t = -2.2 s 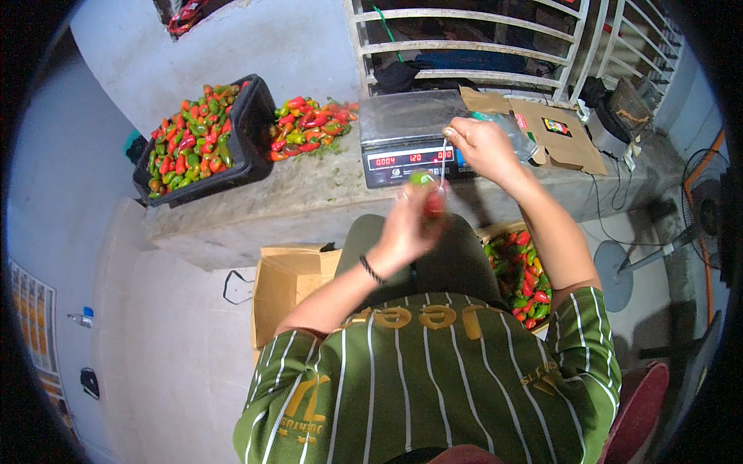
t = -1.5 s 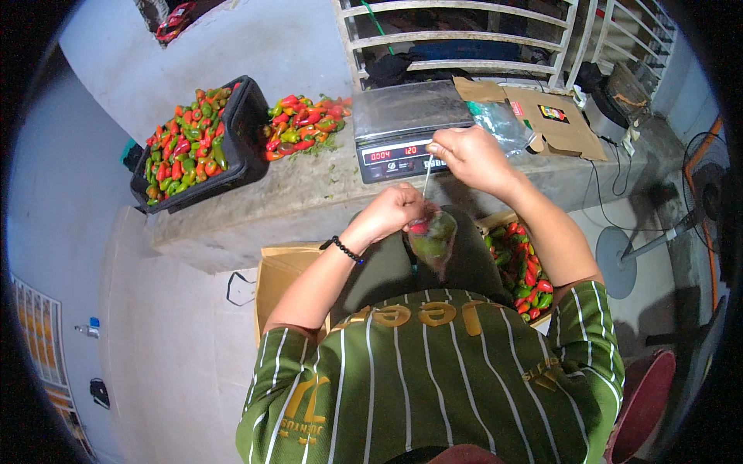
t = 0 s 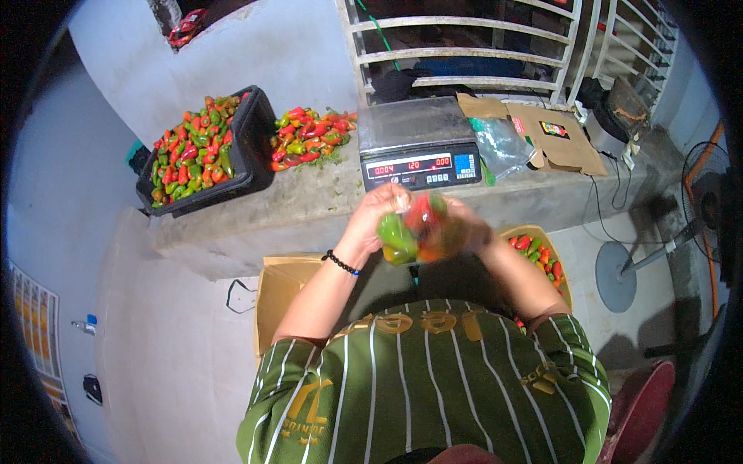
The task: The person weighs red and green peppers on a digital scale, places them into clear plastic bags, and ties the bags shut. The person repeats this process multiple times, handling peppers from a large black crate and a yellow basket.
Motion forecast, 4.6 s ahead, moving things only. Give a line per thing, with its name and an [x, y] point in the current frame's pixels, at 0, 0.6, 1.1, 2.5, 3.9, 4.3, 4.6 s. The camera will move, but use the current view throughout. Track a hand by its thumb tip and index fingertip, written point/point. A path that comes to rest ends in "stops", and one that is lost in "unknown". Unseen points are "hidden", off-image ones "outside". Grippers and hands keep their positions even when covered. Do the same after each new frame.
clear plastic bag of peppers: [418, 230] [411, 183] [425, 153] [436, 141] [439, 264] [437, 256] [440, 256]
left hand: [405, 200]/[405, 199] [399, 172]/[403, 169] [405, 162]/[405, 164] [409, 168]/[410, 165] [436, 239]/[440, 239] stops
right hand: [428, 201]/[420, 210] [419, 203]/[409, 212] [419, 175]/[422, 174] [425, 176]/[421, 178] [438, 244]/[444, 239] stops

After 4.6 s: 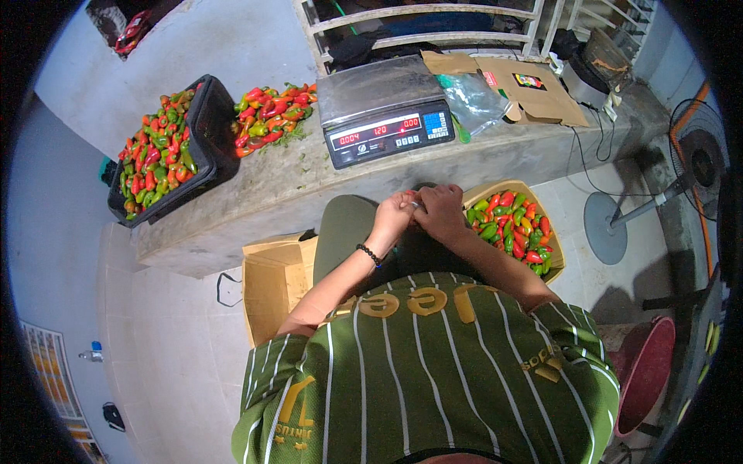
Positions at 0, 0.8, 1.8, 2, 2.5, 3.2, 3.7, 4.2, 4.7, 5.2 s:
right hand: [414, 205]/[420, 199] [417, 207]/[423, 197] [422, 198]/[431, 188] [427, 199]/[433, 190] [422, 200]/[425, 194] [421, 199]/[423, 196] [414, 202]/[422, 195] [421, 196]/[424, 191] [418, 187]/[420, 185] [418, 183]/[420, 185]

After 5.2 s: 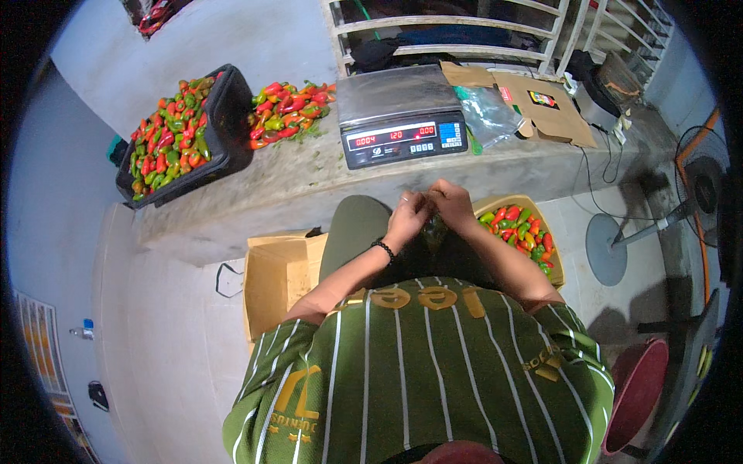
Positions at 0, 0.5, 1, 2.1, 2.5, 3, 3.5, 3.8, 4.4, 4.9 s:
clear plastic bag of peppers: [433, 230] [424, 220] [431, 224] [296, 316] hidden hidden hidden hidden hidden hidden
red pepper: hidden hidden hidden hidden hidden hidden hidden hidden [506, 270] [503, 228]
left hand: [428, 203]/[422, 201] [415, 204]/[415, 198] [426, 210]/[426, 200] [282, 290]/[271, 292] [322, 236]/[306, 220] [332, 236]/[327, 218] [333, 236]/[330, 219] [334, 236]/[330, 220] [337, 235]/[333, 218] [390, 219]/[391, 204]
right hand: [431, 190]/[432, 192] [423, 191]/[425, 193] [435, 191]/[432, 197] [533, 296]/[534, 297] [531, 277]/[551, 262] [524, 256]/[549, 240] [519, 257]/[532, 242] [497, 265]/[504, 256] [505, 270]/[507, 266] [506, 234]/[505, 225]

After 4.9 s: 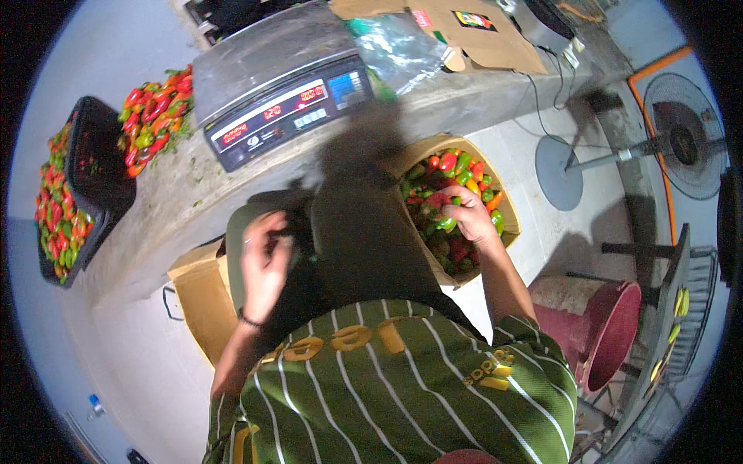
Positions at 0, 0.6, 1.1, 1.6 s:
red pepper: [438, 202] [276, 220] [232, 223] [126, 117]
left hand: [285, 241]/[282, 218] [273, 238]/[268, 202] [227, 223]/[226, 215] [167, 147]/[163, 139]
right hand: [443, 211]/[439, 197] [388, 188]/[393, 167] [442, 236]/[445, 224] [435, 237]/[450, 218]

